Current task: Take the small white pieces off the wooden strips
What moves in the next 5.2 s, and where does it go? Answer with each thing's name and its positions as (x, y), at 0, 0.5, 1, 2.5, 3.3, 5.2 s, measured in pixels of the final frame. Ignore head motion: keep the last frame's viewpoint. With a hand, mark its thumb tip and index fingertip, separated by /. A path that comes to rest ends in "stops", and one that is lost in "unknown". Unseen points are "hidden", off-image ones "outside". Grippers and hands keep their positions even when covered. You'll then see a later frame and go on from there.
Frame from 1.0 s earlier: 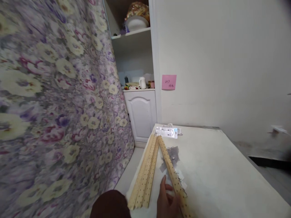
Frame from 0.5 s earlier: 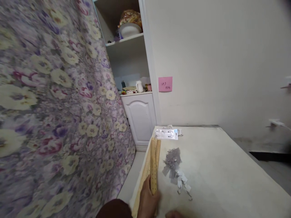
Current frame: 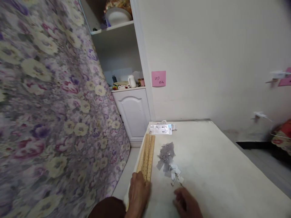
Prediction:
bunch of small white pieces with hooks: (176, 173) (176, 173) (177, 170) (177, 167) (178, 172) (176, 171)
left hand: (144, 181)/(144, 176) (149, 185)/(147, 175) (172, 184)/(174, 183) (171, 173)/(172, 171) (166, 182)/(164, 169) (161, 184)/(160, 173)

